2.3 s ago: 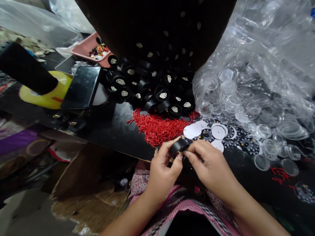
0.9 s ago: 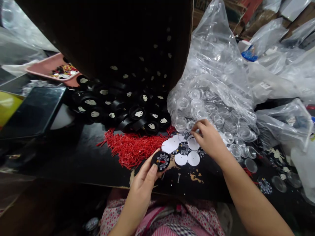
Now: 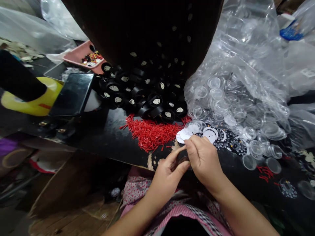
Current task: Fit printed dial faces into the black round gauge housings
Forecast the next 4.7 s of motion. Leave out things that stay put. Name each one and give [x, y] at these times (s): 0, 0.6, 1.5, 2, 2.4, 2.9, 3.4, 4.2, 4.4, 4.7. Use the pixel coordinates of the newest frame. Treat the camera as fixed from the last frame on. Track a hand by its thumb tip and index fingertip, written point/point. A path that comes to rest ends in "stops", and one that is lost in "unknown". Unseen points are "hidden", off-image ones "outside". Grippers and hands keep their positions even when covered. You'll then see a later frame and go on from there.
black round gauge housing: hidden [126, 136] [171, 151] [172, 153] [173, 155] [174, 158] [169, 154] [178, 151] [179, 154] [176, 161]
black printed dial face: hidden hidden hidden hidden hidden hidden [201, 138] [181, 153] [181, 155] [177, 161]
left hand: [190, 159]/[190, 144] [135, 134]/[135, 123] [158, 145]/[173, 151] unknown
right hand: [186, 139]/[189, 154] [168, 158]/[167, 162] [178, 155]/[170, 144] [216, 155]/[210, 144] [191, 189]/[200, 135] [210, 146]/[208, 135] [200, 140]/[201, 131] [183, 148]/[185, 150] [185, 149]/[186, 152] [182, 160]/[181, 155]

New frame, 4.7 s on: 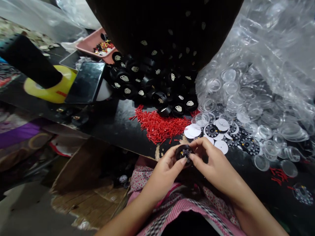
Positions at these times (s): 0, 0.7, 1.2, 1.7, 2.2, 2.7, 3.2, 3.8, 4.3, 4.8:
black round gauge housing: [185, 155] [163, 145] [166, 143] [179, 142] [181, 145] [183, 145] [188, 146] [189, 149] [186, 156] hidden
black printed dial face: [185, 155] [163, 144] [166, 142] [180, 145] [181, 145] [183, 145] [188, 145] [189, 149] hidden hidden
clear plastic lens cover: hidden hidden hidden hidden hidden hidden [231, 122] [190, 148] [186, 154] hidden
small red gauge needle: hidden hidden [180, 148] [182, 147] [184, 147] [186, 146] [187, 146] hidden hidden hidden
left hand: [187, 157]/[188, 146] [163, 146]/[167, 140] [167, 144]/[165, 131] [182, 147]/[181, 135] [181, 150]/[183, 137] [179, 144]/[184, 138] [181, 143]/[190, 141] [190, 146]/[193, 136] [188, 160]/[190, 144] [160, 126]/[159, 114]
right hand: [191, 154]/[190, 149] [175, 143]/[177, 145] [183, 147]/[186, 153] [187, 147]/[188, 153] [186, 151]/[194, 163] [188, 145]/[187, 150] [229, 119]/[228, 115] [197, 144]/[192, 144] [189, 137]/[190, 153] [177, 153]/[173, 152]

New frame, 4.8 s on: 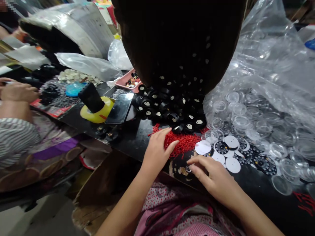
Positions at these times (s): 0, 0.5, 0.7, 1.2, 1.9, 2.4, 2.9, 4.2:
black round gauge housing: hidden [190, 155] [189, 160] [188, 162] [196, 158] [198, 163] [168, 165] [184, 162]
black printed dial face: hidden [222, 145] [222, 145] [224, 146] [199, 159] [200, 163] [169, 165] [185, 162]
small red gauge needle: hidden hidden hidden hidden hidden hidden [183, 157] [196, 162]
left hand: [174, 142]/[173, 131] [186, 155]/[188, 146] [183, 156]/[188, 152] [180, 154]/[189, 152] [192, 159]/[195, 149] [199, 166]/[199, 154] [169, 165]/[167, 159] [184, 163]/[184, 155]
right hand: [190, 166]/[186, 166] [197, 161]/[191, 150] [200, 171]/[193, 162] [224, 147]/[223, 143] [204, 156]/[198, 152] [202, 160]/[204, 157] [186, 158]/[185, 157] [199, 161]/[199, 163]

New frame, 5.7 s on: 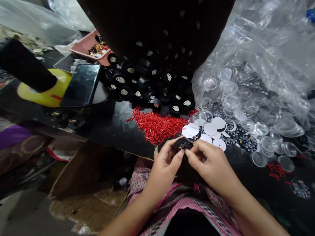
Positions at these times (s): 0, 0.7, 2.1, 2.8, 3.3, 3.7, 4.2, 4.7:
black round gauge housing: [182, 146] [177, 141] hidden hidden hidden hidden hidden hidden
black round gauge housing: hidden hidden hidden [161, 131] [176, 138] [183, 141] [185, 146] [150, 155]
black printed dial face: [183, 147] [178, 141] hidden hidden hidden hidden hidden hidden
black printed dial face: hidden hidden hidden hidden [186, 141] [186, 144] [187, 147] [151, 155]
small red gauge needle: [185, 150] [178, 142] hidden hidden hidden hidden hidden hidden
left hand: [182, 150]/[183, 140] [173, 142]/[175, 134] [127, 162]/[123, 147] [163, 127]/[161, 125] [170, 134]/[176, 128] [178, 140]/[182, 132] [183, 146]/[185, 136] [156, 155]/[155, 147]
right hand: [187, 152]/[194, 161] [189, 133]/[186, 131] [177, 146]/[175, 150] [196, 134]/[193, 125] [186, 148]/[183, 129] [191, 139]/[190, 139] [188, 140]/[192, 140] [170, 149]/[165, 150]

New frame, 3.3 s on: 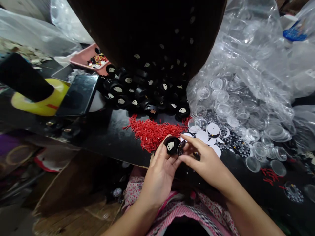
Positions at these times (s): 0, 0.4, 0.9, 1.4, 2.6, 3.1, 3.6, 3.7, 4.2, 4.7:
black round gauge housing: [172, 146] [179, 149] [181, 153] [146, 164] hidden hidden [163, 158] [167, 155] [178, 153] [176, 155]
black printed dial face: [182, 148] [181, 151] [182, 154] [147, 163] hidden hidden hidden hidden hidden hidden
left hand: [166, 142]/[172, 136] [173, 148]/[177, 139] [178, 154]/[181, 143] [152, 164]/[151, 156] unknown
right hand: [181, 155]/[178, 137] [186, 146]/[186, 147] [183, 147]/[188, 147] [166, 157]/[161, 158] unknown

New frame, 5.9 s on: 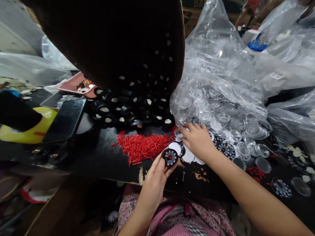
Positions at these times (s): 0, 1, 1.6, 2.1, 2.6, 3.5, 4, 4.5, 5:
black round gauge housing: [170, 157] [168, 174] hidden hidden hidden hidden hidden hidden hidden
black round gauge housing: hidden hidden hidden [126, 147] [156, 159] [169, 168] [146, 163] [153, 161] [163, 159]
black printed dial face: hidden hidden hidden hidden [167, 159] [170, 168] [146, 162] [153, 161] [163, 161]
clear plastic lens cover: [180, 134] [167, 172] hidden hidden hidden hidden hidden hidden hidden
left hand: [163, 157]/[168, 150] [169, 178]/[170, 163] [136, 130]/[142, 122] [122, 146]/[125, 141] [148, 157]/[157, 149] [170, 169]/[171, 159] [148, 163]/[149, 156] [156, 163]/[152, 150] [165, 162]/[165, 155]
right hand: [182, 136]/[178, 130] [169, 157]/[173, 169] [184, 160]/[186, 167] [176, 152]/[175, 142] [168, 164]/[165, 150] [174, 165]/[174, 162] [168, 147]/[168, 149] [169, 160]/[171, 165] [170, 162]/[170, 168]

